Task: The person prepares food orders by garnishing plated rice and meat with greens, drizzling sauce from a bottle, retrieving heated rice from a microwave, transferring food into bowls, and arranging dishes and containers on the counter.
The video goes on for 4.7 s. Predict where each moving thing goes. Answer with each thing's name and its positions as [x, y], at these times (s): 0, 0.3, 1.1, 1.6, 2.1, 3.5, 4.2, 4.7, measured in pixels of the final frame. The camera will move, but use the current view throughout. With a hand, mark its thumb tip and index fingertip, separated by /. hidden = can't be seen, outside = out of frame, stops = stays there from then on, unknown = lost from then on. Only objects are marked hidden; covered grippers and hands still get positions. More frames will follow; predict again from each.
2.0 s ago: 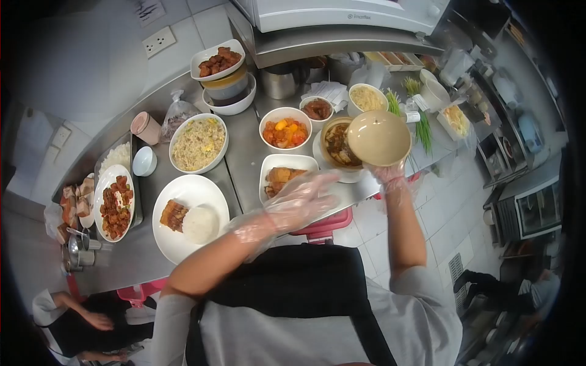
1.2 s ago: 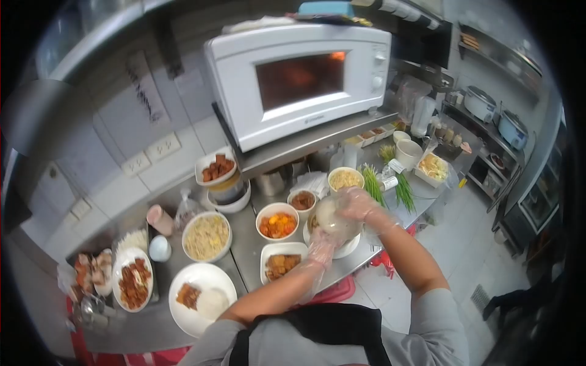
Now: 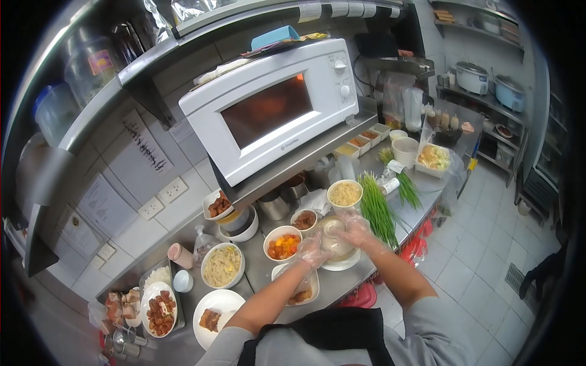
beige clay pot lid: [336, 239] [334, 236] [321, 242] stops
steel bowl of green beans: hidden hidden [120, 343] [120, 343] [120, 343] [122, 341] [109, 340] [179, 345]
left hand: [335, 254]/[320, 230] [335, 256]/[321, 227] [234, 344]/[235, 344] [220, 354]/[222, 353] [216, 352]/[214, 345] [121, 350]/[123, 353] [110, 352]/[110, 354] [182, 360]/[182, 365]
right hand: [332, 233]/[339, 213] [336, 234]/[343, 217] [300, 253]/[298, 241] [224, 299]/[221, 296] [241, 313]/[243, 307] [228, 328]/[229, 318] [187, 330]/[185, 324] [186, 357]/[173, 347]

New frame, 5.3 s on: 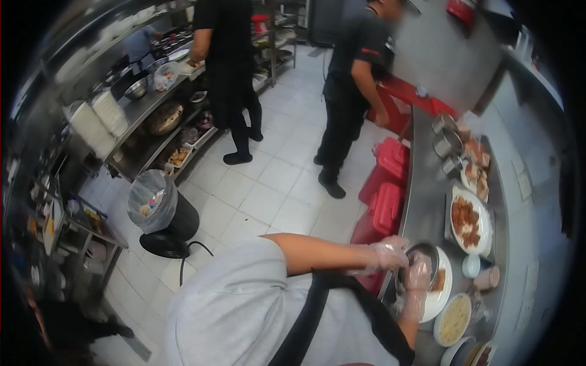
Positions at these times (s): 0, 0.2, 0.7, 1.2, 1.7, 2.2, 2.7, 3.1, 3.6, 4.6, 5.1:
steel bowl of green beans: [418, 265] [420, 260] [427, 251] [407, 226] [414, 241] [398, 246] [394, 244] [398, 248] [389, 257] [409, 252] [436, 189]
small bunch of green beans: hidden hidden [457, 284] [421, 285] stops
small bunch of green beans: hidden hidden hidden hidden hidden hidden hidden [376, 245] [394, 259] [424, 281] [421, 285]
left hand: [407, 267]/[401, 256] [405, 258]/[399, 251] [407, 244]/[401, 238] [383, 218]/[378, 211] [391, 232]/[387, 226] [376, 240]/[372, 233] [370, 238]/[365, 231] [372, 240]/[366, 234] [364, 247]/[359, 240] [378, 240]/[372, 233] [413, 183]/[409, 178]
right hand: [405, 261]/[413, 256] [418, 256]/[421, 253] [464, 278]/[465, 276] [432, 280]/[433, 280] [452, 308]/[451, 310] [380, 254]/[382, 248] [373, 243]/[377, 242] [386, 242]/[390, 244] [364, 253]/[365, 250] [428, 283]/[429, 281] [448, 283]/[448, 281]

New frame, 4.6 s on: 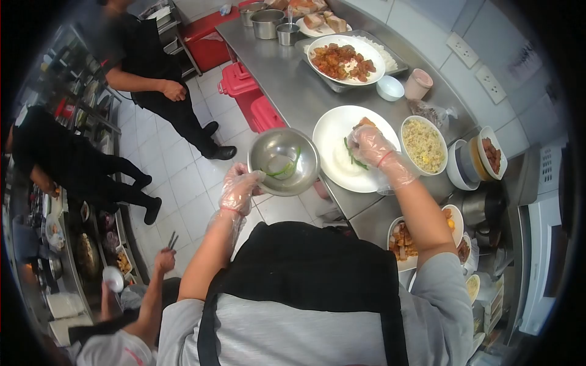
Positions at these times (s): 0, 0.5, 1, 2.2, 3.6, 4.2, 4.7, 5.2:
steel bowl of green beans: [284, 162] [263, 74] [281, 43] [280, 79] hidden hidden hidden hidden
left hand: [261, 172]/[249, 173] [245, 90]/[239, 91] [268, 54]/[269, 58] [348, 197]/[347, 195] [427, 356]/[428, 351] outside/[461, 363] outside outside
right hand: [357, 148]/[355, 146] [374, 132]/[373, 131] [399, 158]/[401, 152] [296, 335]/[303, 333] outside outside outside [497, 342]/[499, 338]

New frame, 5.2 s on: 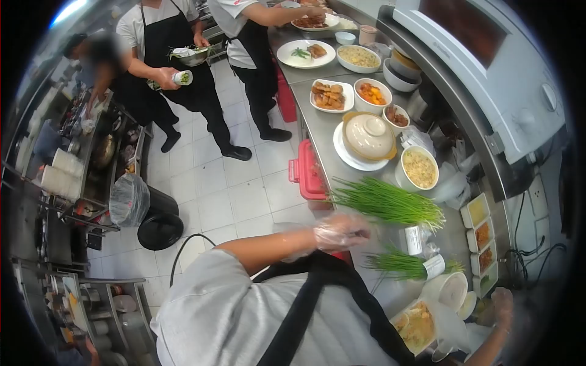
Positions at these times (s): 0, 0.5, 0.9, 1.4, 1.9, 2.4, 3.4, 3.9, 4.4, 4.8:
green onions in a plastic sleeve: [179, 79] [179, 79] [275, 143] [408, 203] [410, 200] [419, 201] stops
metal spoon: hidden hidden hidden hidden hidden hidden hidden [512, 292] outside outside
left hand: [362, 242]/[366, 233] [203, 124]/[204, 78] [250, 152]/[256, 129] [399, 205]/[410, 180] [438, 218]/[449, 205] [411, 216]/[424, 207] [386, 215]/[395, 211] [389, 215]/[397, 212] [426, 249]/[431, 247] [427, 261]/[432, 259]
right hand: [496, 299]/[498, 294] [494, 303]/[496, 296] [492, 303]/[496, 296] [492, 298]/[495, 294] [481, 296]/[480, 296] [477, 293]/[478, 292] [490, 297]/[488, 299] [509, 303]/[508, 301] outside outside

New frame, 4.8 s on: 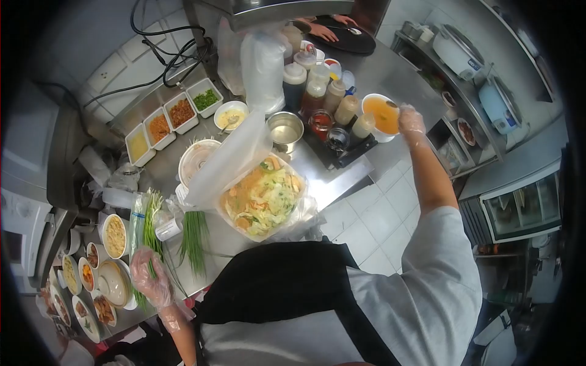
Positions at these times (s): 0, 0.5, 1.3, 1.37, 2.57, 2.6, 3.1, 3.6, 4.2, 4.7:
metal spoon: [393, 105] [204, 87] hidden hidden hidden hidden hidden hidden hidden hidden
left hand: [152, 257]/[148, 252] [141, 272]/[137, 267] [139, 277]/[133, 272] [139, 277]/[133, 272] [136, 279]/[131, 276] [136, 279]/[131, 276] [130, 264]/[125, 262] [204, 270]/[201, 267] [239, 313]/[237, 315] [187, 317]/[182, 318]
right hand: [404, 107]/[404, 108] [234, 84]/[231, 83] [178, 118]/[173, 118] [182, 115]/[177, 117] [156, 87]/[155, 87] [155, 85]/[153, 84] [253, 88]/[248, 69] [403, 101]/[403, 102] [380, 91]/[376, 82] outside

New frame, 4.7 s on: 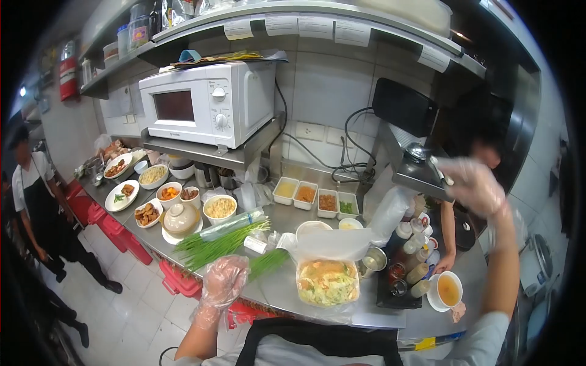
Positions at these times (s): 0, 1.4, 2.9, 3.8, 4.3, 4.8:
paper order ticket: hidden hidden [205, 171] [213, 194] stops
left hand: [243, 270]/[243, 266] [182, 263]/[181, 259] [128, 238]/[126, 230] [111, 231]/[112, 233] [112, 209]/[116, 210] [117, 219]/[120, 218]
right hand: [453, 192]/[444, 170] [288, 45]/[298, 44] [209, 173]/[210, 168] [216, 185]/[215, 176] [216, 224]/[220, 210] [196, 268]/[207, 260]

